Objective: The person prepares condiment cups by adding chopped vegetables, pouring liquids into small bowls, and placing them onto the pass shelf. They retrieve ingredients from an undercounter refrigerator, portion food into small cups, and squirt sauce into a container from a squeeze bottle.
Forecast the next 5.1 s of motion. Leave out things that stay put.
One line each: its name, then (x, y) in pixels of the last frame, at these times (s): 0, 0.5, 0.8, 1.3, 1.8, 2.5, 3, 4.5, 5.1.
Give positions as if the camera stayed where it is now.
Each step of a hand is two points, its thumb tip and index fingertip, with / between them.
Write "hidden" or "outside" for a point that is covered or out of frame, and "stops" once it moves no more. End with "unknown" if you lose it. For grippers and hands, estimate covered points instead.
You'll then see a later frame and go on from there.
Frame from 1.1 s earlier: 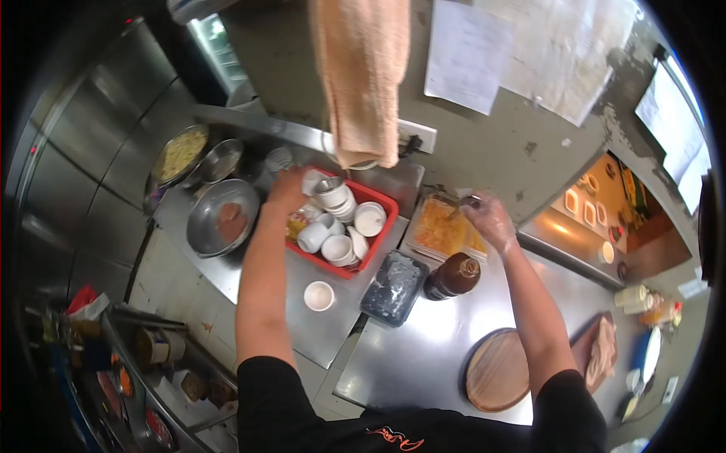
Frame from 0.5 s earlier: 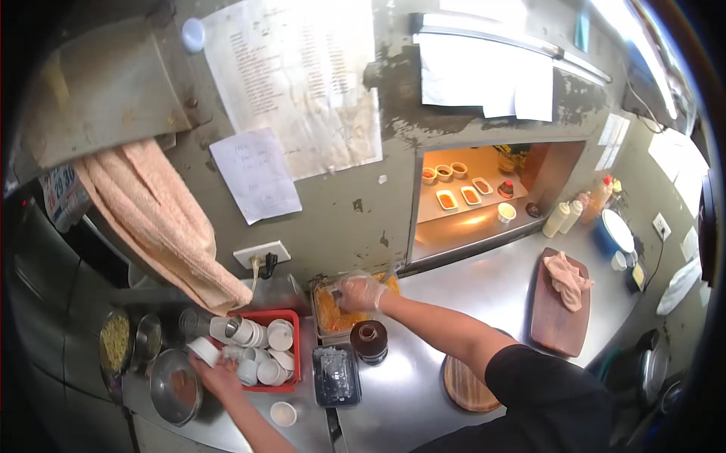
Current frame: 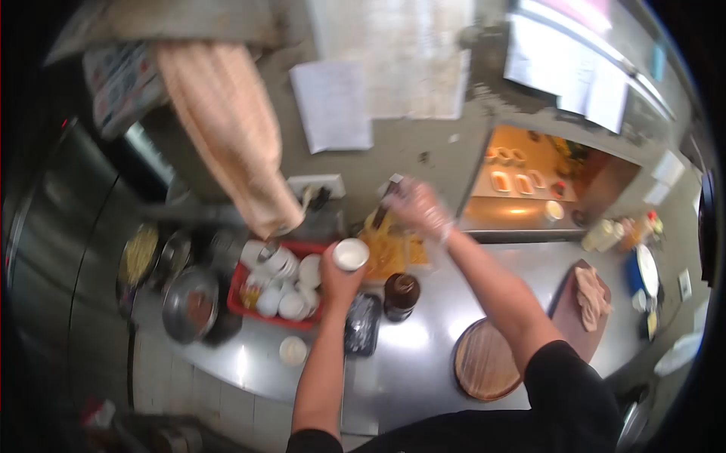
small white ramekin: (351, 255) (355, 252) (351, 253) (476, 225) (494, 221) (512, 217) stops
small metal tongs: (385, 204) (382, 205) (379, 223) (374, 249) (374, 249) (374, 249) (374, 249) hidden hidden
small white sauce cup: hidden hidden hidden hidden hidden hidden hidden (248, 283) (555, 338)
left hand: (363, 262)/(337, 243) (367, 259)/(343, 244) (365, 263)/(337, 240) (461, 288)/(430, 248) (407, 340)/(382, 324) (417, 347)/(398, 332) (411, 344)/(396, 330) (243, 285)/(249, 270) (557, 344)/(543, 329)
right hand: (389, 201)/(392, 194) (380, 210)/(389, 202) (378, 239)/(387, 217) (477, 241)/(477, 204) (514, 195)/(525, 179) (569, 115)/(570, 115) (568, 111)/(568, 110) (546, 352)/(543, 349) (624, 238)/(620, 238)

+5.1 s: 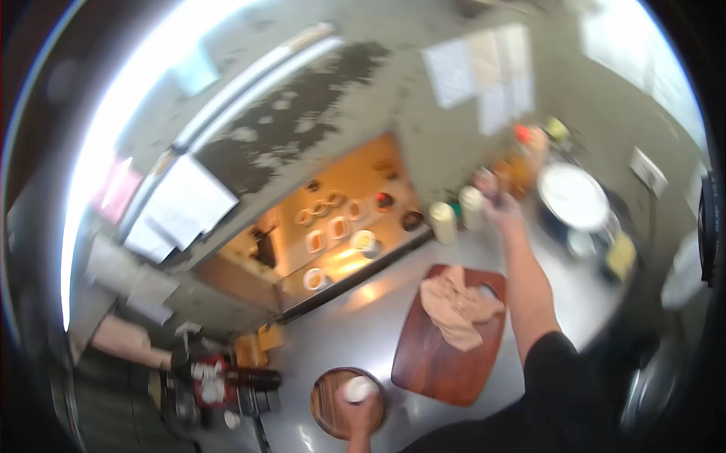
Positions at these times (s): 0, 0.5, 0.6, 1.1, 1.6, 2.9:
small white sauce cup: (358, 390) (445, 374) (445, 374) (428, 394) (438, 390) (443, 380)
red sauce squeeze bottle: (488, 185) (493, 187) (499, 191) (489, 340) (482, 351) (472, 345)
left hand: (371, 393)/(344, 382) (455, 379)/(435, 360) (456, 379)/(435, 360) (478, 375)/(468, 353) (437, 382)/(437, 373) (438, 371)/(435, 368)
right hand: (495, 193)/(499, 192) (509, 183)/(498, 182) (511, 187)/(502, 185) (512, 312)/(496, 309) (482, 343)/(481, 336) (458, 353)/(484, 325)

